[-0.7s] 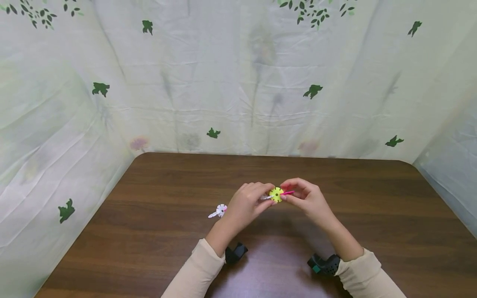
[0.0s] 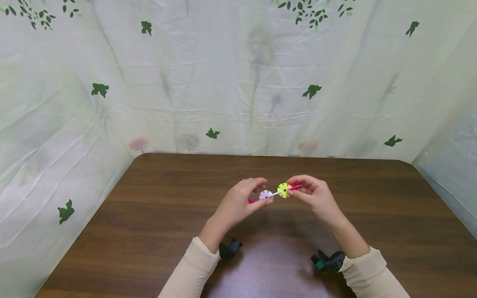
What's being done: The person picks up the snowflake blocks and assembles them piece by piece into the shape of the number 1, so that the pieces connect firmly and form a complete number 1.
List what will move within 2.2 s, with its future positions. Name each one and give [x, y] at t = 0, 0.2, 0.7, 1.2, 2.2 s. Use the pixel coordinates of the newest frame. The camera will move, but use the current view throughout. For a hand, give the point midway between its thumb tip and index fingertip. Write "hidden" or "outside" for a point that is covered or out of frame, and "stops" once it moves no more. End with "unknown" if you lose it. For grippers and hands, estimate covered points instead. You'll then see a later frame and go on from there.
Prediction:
chain of white, pink and yellow snowflake blocks: [257, 199] [264, 199] [272, 205] [282, 207] [280, 211]
left hand: [262, 193] [255, 190] [259, 201] [271, 203] [269, 207]
right hand: [281, 188] [286, 185] [290, 181] [295, 173] [280, 181]

